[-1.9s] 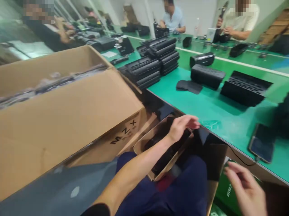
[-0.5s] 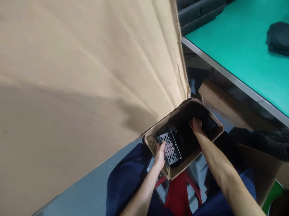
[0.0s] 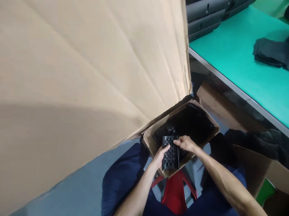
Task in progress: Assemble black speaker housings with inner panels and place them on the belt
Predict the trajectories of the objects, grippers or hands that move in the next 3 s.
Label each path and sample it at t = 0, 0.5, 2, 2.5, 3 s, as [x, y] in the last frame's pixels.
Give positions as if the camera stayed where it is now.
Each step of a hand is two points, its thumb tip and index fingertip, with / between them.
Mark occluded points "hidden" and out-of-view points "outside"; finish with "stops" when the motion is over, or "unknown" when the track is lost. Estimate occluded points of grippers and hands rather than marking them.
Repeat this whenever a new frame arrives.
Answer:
stack of black perforated panels: [170, 152] [168, 148] [167, 147] [169, 149] [174, 152]
left hand: [169, 144]/[170, 144] [163, 140]/[164, 139] [158, 143]/[169, 144] [161, 143]/[171, 142] [162, 143]/[173, 143]
right hand: [177, 139]/[181, 143] [188, 128]/[188, 129] [173, 151]/[170, 152] unknown

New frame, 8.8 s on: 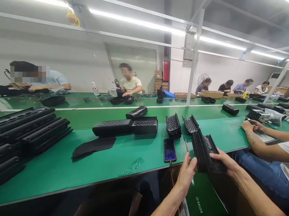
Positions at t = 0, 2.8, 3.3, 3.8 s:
black speaker housing: [137, 112] [60, 121] [66, 119] outside
right hand: [209, 155]/[206, 147] [57, 106]/[49, 108] [41, 101]/[49, 107] outside

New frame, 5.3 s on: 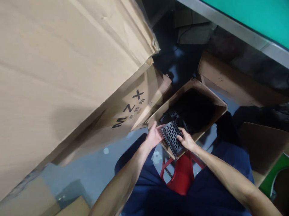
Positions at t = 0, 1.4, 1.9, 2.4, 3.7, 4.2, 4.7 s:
stack of black perforated panels: [172, 137] [167, 130] [162, 129] [164, 131] [162, 129] [167, 132] [179, 200]
left hand: [164, 124]/[168, 130] [163, 124]/[165, 124] unknown
right hand: [177, 137]/[176, 130] [190, 121]/[191, 119] [156, 142]/[155, 138] [179, 133]/[180, 131] [187, 129]/[191, 128] [186, 130]/[188, 126] [191, 202]/[194, 177]

